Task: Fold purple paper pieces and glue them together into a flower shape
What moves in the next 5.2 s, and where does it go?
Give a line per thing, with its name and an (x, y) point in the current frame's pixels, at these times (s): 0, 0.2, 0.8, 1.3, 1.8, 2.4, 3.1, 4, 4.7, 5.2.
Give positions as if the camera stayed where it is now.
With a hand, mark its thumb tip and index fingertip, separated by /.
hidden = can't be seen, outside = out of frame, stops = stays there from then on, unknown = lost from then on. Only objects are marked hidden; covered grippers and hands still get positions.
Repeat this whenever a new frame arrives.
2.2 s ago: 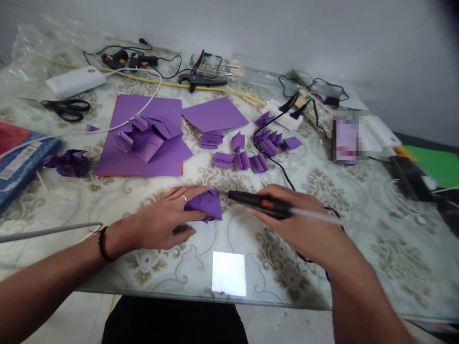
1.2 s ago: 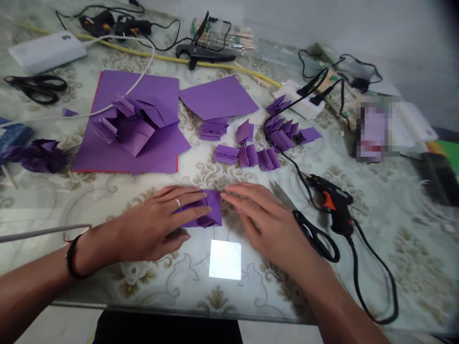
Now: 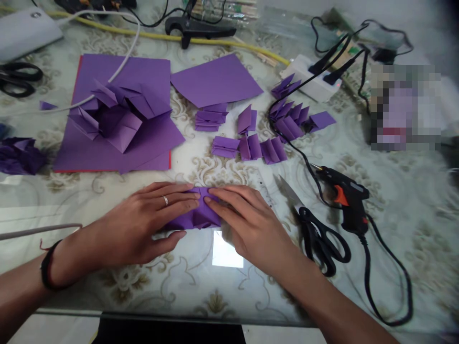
small folded purple paper unit: (197, 209) (197, 209) (199, 208) (198, 207) (195, 226) (201, 250) (201, 249) (195, 262) (203, 238) (203, 239)
left hand: (183, 227)/(202, 205) (183, 224)/(202, 206) (184, 228)/(202, 210) (183, 226)/(201, 208) (192, 225)/(203, 208) (195, 217)/(199, 213) (202, 234)/(200, 228) (209, 237)/(202, 242) (209, 230)/(204, 223) (208, 239)/(206, 236)
right hand: (230, 212)/(204, 202) (232, 210)/(205, 201) (243, 204)/(216, 195) (242, 196)/(222, 184) (217, 200)/(211, 189) (212, 212)/(209, 211) (225, 219)/(215, 218) (256, 215)/(255, 233) (219, 233)/(240, 235) (218, 233)/(243, 241)

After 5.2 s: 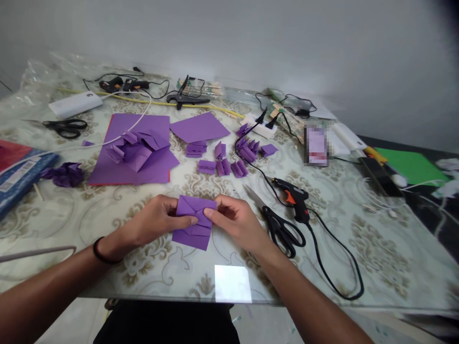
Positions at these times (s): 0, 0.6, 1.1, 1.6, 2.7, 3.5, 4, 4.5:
black and orange hot glue gun: (295, 196) (295, 196) (295, 196) (295, 196) (313, 196) (244, 228) (218, 236) (216, 235)
small folded purple paper unit: (194, 221) (194, 225) (191, 228) (195, 196) (192, 209) (199, 213) stops
left hand: (198, 220)/(198, 224) (201, 223)/(200, 217) (198, 220)/(197, 206) (183, 192)/(181, 178) (176, 217)/(187, 208) (185, 215)/(195, 216) (180, 210)/(194, 212) (178, 212)/(192, 211)
right hand: (202, 210)/(219, 220) (199, 214)/(216, 223) (206, 204)/(204, 203) (206, 207)/(212, 187) (312, 204)/(310, 214) (224, 236)/(225, 238) (204, 235)/(214, 242) (201, 235)/(210, 241)

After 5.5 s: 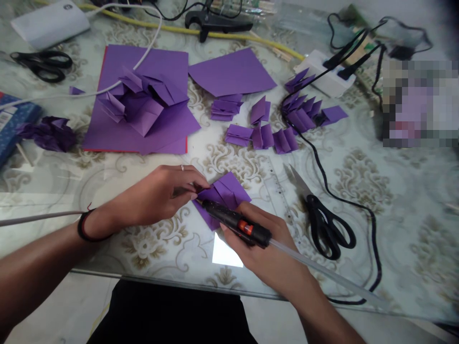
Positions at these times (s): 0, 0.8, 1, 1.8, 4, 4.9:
black and orange hot glue gun: (240, 225) (254, 229) (257, 230) (267, 228) (386, 193) (393, 205)
left hand: (195, 191)/(212, 191) (198, 192)/(213, 192) (198, 192)/(212, 192) (196, 193)/(214, 192) (203, 193)/(211, 199) (189, 211)/(206, 205)
right hand: (229, 224)/(243, 236) (240, 225)/(252, 240) (242, 227)/(255, 241) (247, 224)/(268, 243) (367, 204)/(361, 202) (231, 218)/(206, 199)

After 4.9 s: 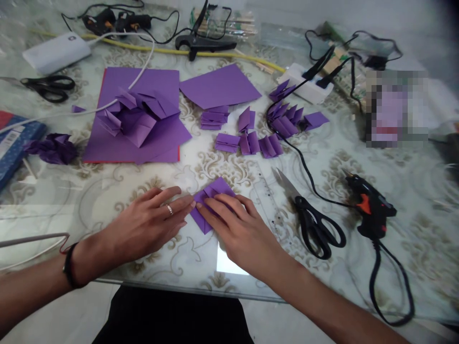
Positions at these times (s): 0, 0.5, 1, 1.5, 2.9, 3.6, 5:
small folded purple paper unit: (212, 204) (211, 203) (213, 203) (216, 203) (209, 208) (198, 219) (191, 204)
left hand: (182, 216)/(197, 210) (187, 217)/(202, 207) (186, 217)/(206, 210) (201, 212)/(200, 212) (195, 224)/(214, 210) (179, 207)/(194, 204) (182, 184)/(189, 182)
right hand: (222, 222)/(198, 204) (229, 220)/(204, 203) (231, 216)/(209, 203) (262, 198)/(238, 184) (218, 203)/(224, 194) (215, 211)/(196, 213) (208, 228)/(203, 231)

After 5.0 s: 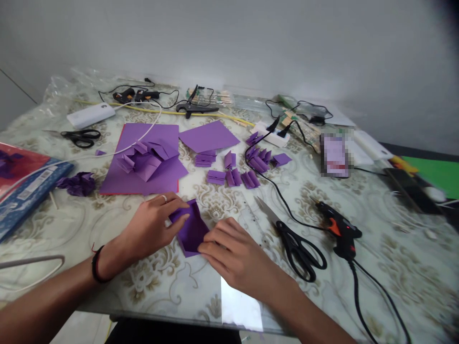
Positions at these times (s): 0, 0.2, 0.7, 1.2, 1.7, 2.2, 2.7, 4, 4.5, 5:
small folded purple paper unit: (190, 228) (189, 231) (190, 226) (187, 227) (188, 234) (192, 226) (191, 226) (191, 227) (196, 227) (196, 215)
left hand: (183, 211)/(189, 209) (177, 212)/(184, 208) (177, 204)/(185, 203) (168, 206)/(188, 194) (176, 212)/(183, 217) (178, 208)/(187, 209) (180, 207)/(188, 208) (184, 221)/(190, 218) (193, 240)/(191, 224) (184, 225)/(186, 225)
right hand: (204, 250)/(200, 253) (204, 251)/(202, 257) (209, 245)/(207, 255) (202, 245)/(202, 254) (198, 258)/(201, 253) (209, 241)/(203, 243) (207, 242)/(200, 245) (203, 234)/(199, 230) (203, 239)/(198, 228) (210, 221)/(205, 223)

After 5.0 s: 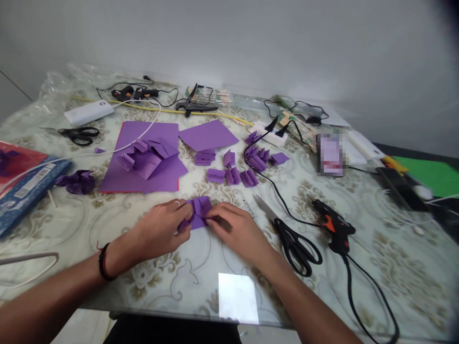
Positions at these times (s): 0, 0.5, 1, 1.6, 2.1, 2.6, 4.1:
small folded purple paper unit: (196, 213) (198, 212) (191, 213) (194, 214) (207, 233) (245, 235) (226, 226)
large folded purple paper assembly: (145, 159) (145, 159) (145, 159) (154, 162) (157, 174) (189, 208) (189, 213)
left hand: (184, 222)/(186, 222) (184, 215)/(194, 209) (159, 176)/(161, 169) (149, 166)/(142, 144) (157, 178)/(155, 157) (183, 196)/(181, 193) (183, 228)/(190, 208)
right hand: (210, 219)/(205, 221) (216, 217)/(206, 209) (203, 229)/(196, 218) (214, 210)/(202, 211) (210, 215)/(212, 221) (241, 209)/(240, 208) (231, 207)/(227, 209)

